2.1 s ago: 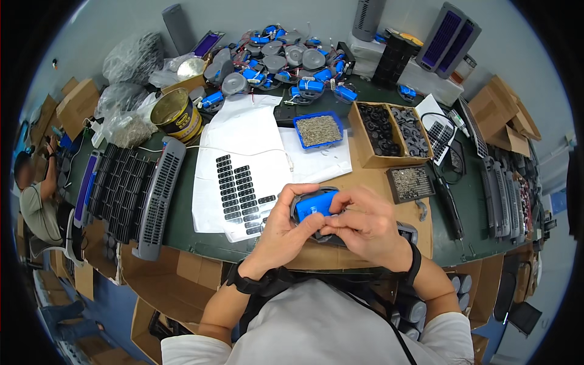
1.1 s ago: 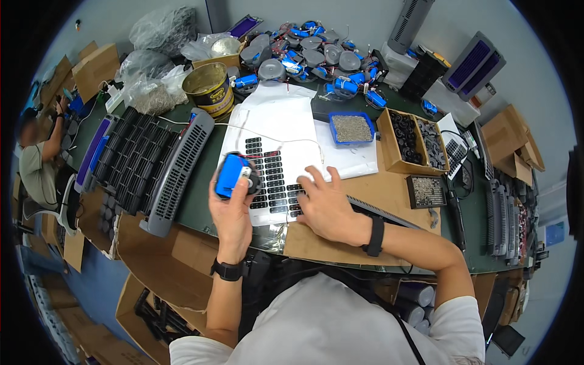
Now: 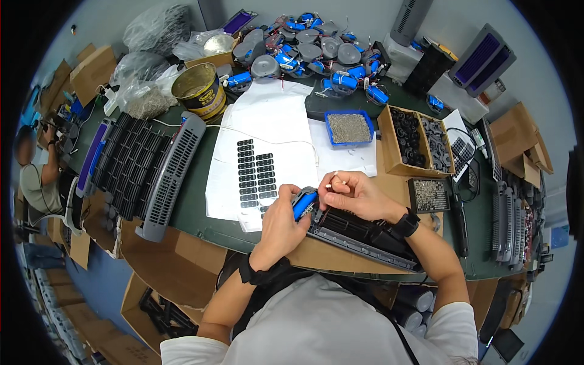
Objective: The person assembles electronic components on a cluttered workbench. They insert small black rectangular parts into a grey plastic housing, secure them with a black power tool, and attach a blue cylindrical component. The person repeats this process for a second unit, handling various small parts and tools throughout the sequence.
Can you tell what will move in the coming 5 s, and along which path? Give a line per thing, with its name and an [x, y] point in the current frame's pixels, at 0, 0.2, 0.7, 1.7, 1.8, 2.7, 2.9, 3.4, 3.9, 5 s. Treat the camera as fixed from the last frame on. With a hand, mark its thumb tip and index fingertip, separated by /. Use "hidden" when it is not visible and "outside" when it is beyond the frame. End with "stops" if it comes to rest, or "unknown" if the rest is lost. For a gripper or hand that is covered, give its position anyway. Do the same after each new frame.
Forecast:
grey end cap with blue battery: [304, 203] [305, 202] [309, 203] [307, 208] [308, 209] [309, 208] [309, 208] [328, 203] [458, 197] [411, 200]
long grey vented housing: [363, 235] [363, 235] [362, 239] [360, 240] [360, 241] [361, 240] [361, 241] [381, 234] [449, 218] [409, 202]
black electric screwdriver: [459, 221] [459, 221] [459, 221] [459, 221] [459, 221] [459, 221] [459, 221] [459, 221] hidden [452, 210]
left hand: [305, 214]/[294, 191] [305, 216]/[298, 190] [308, 194]/[313, 180] [326, 249]/[318, 179] [327, 248]/[318, 180] [326, 248]/[318, 180] [326, 248]/[318, 180] [341, 244]/[334, 172] [436, 234]/[475, 172] [379, 214]/[430, 173]
right hand: [326, 198]/[347, 191] [322, 201]/[331, 198] [324, 215]/[318, 210] [327, 227]/[325, 220] [329, 227]/[326, 219] [326, 225]/[316, 223] [331, 225]/[316, 225] [373, 182]/[353, 192] [466, 207]/[461, 142] [448, 218]/[464, 206]

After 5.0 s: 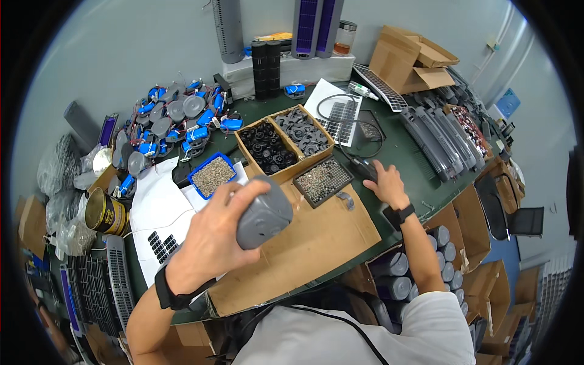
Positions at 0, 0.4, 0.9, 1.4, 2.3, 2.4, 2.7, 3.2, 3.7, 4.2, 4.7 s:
grey end cap with blue battery: [266, 215] [289, 236] [297, 234] [297, 233] [300, 232] [299, 232] [300, 233] [298, 237] [292, 248] [290, 273] [277, 288]
long grey vented housing: [246, 228] [233, 257] [239, 254] [240, 253] [238, 254] [238, 255] [238, 255] [236, 255] [238, 264] [266, 280] [254, 299]
black electric screwdriver: [367, 171] [401, 149] [372, 137] [365, 138] [347, 158] [346, 158] [333, 161] [333, 187] [374, 139] [366, 142] [391, 141]
left hand: [252, 243]/[262, 184] [272, 261]/[290, 217] [279, 262]/[299, 221] [279, 262]/[299, 220] [285, 258]/[298, 217] [285, 258]/[298, 217] [285, 256]/[297, 217] [285, 254]/[297, 216] [282, 274]/[286, 221] [287, 305]/[284, 242] [280, 317]/[270, 258]
right hand: [366, 181]/[376, 159] [396, 138]/[395, 123] [397, 135]/[364, 121] [388, 136]/[354, 125] [406, 158]/[315, 140] [403, 159]/[313, 142] [375, 162]/[296, 155] [348, 183]/[281, 184] [404, 138]/[367, 122] [391, 140]/[356, 129] [435, 146]/[387, 114]

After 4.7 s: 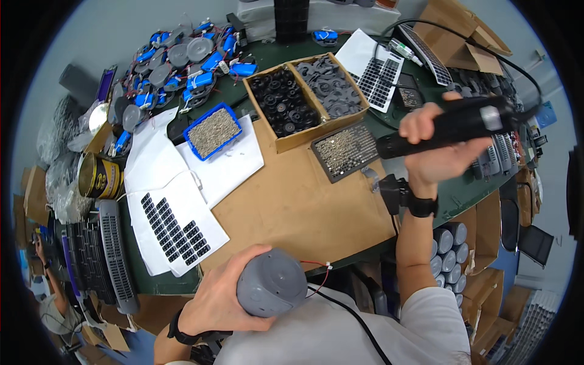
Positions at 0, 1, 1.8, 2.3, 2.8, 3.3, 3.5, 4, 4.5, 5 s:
grey end cap with blue battery: [273, 284] [278, 290] [266, 301] [262, 303] [268, 297] [277, 287] [279, 285] [273, 289] [259, 297] [255, 299]
black electric screwdriver: [445, 127] [404, 113] [361, 208] [334, 210] [372, 190] [413, 111] [412, 110] [430, 109] [362, 253] [312, 276]
right hand: [496, 151]/[446, 90] [435, 115]/[389, 92] [454, 146]/[366, 96] [436, 147]/[343, 112] [457, 153]/[376, 123] [445, 114]/[403, 88] [441, 111]/[399, 88] [465, 120]/[416, 84] [480, 167]/[418, 130] [462, 171]/[364, 142]

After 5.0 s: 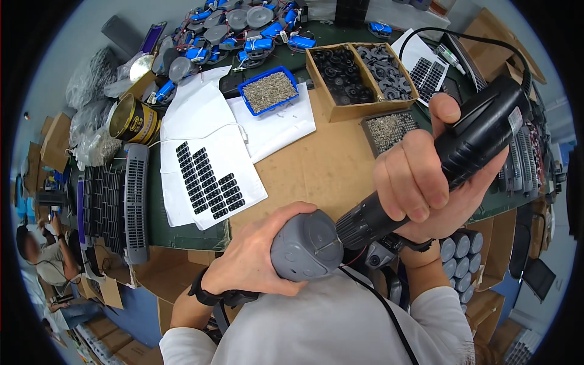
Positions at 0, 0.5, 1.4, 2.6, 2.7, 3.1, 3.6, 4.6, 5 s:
grey end cap with blue battery: [308, 245] [304, 244] [120, 159] outside outside outside outside stops
long grey vented housing: [279, 257] [278, 257] [143, 269] outside outside [337, 19] [328, 3] stops
black electric screwdriver: [440, 162] [438, 180] hidden hidden [449, 157] stops
coiled black cable: hidden hidden hidden hidden hidden hidden hidden [380, 248] [364, 310]
left hand: [301, 283]/[310, 212] [298, 274]/[310, 205] [145, 355]/[67, 90] [209, 214]/[201, 194] [218, 216]/[213, 199] [228, 215]/[224, 199] [238, 214]/[235, 202] [361, 271]/[370, 247] [352, 321]/[351, 311]
right hand: [506, 143]/[449, 95] [510, 168]/[460, 141] [413, 142]/[430, 97] outside outside [336, 7]/outside [353, 20]/[373, 7] unknown

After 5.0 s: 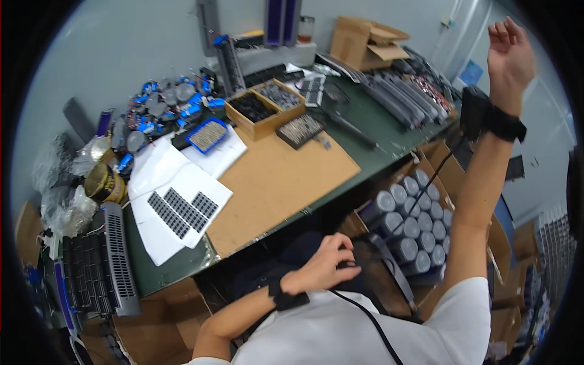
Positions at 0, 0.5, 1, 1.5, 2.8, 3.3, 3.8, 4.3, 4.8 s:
coiled black cable: [358, 255] [311, 218] [274, 177] [294, 168] [307, 173] [310, 173] [308, 168] [312, 178] [312, 178]
black cylindrical fan rotor: [265, 78] [265, 78] [265, 78] [275, 59] [271, 59] [275, 60] [267, 68] [272, 58] [272, 58]
black cylindrical fan rotor: [264, 71] [264, 71] [262, 90] [283, 70] [291, 56] [290, 60] [281, 56] [281, 50] [282, 43]
left hand: [356, 273]/[348, 267] [263, 237]/[272, 253] [249, 180]/[265, 187] [267, 172]/[277, 173] [275, 184]/[281, 172] [276, 183]/[282, 172] [273, 178]/[273, 163] [179, 247]/[176, 235] [202, 241]/[199, 234]
right hand: [508, 22]/[506, 22] [310, 16]/[308, 13] [282, 89]/[260, 74] [286, 61]/[283, 56] [292, 59]/[271, 60] [287, 72]/[267, 73] [270, 70]/[264, 69] [283, 42]/[265, 35] [278, 34]/[276, 27]

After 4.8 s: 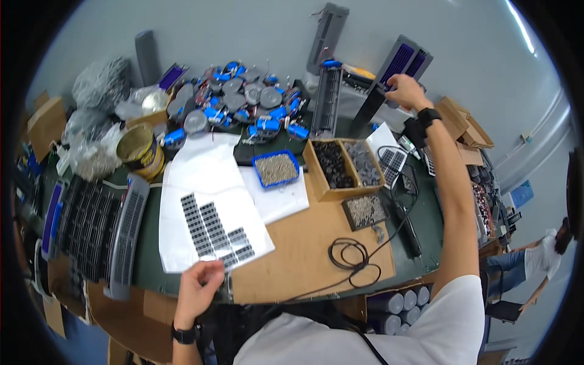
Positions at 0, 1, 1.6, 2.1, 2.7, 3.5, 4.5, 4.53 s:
grey end cap with blue battery: [331, 65] [331, 65] [331, 64] [369, 62] [353, 56] [361, 71] [366, 60] [366, 60]
long grey vented housing: [327, 102] [327, 102] [326, 102] [350, 94] [341, 92] [347, 104] [351, 90] [351, 90]
black cylindrical fan rotor: [388, 104] [379, 116] [381, 112] stops
right hand: [390, 95]/[391, 84] [375, 116]/[385, 115] [317, 122]/[322, 123] [333, 115]/[353, 106] [337, 116]/[350, 106] [324, 114]/[355, 107] [327, 107]/[360, 98] [327, 108]/[361, 100]

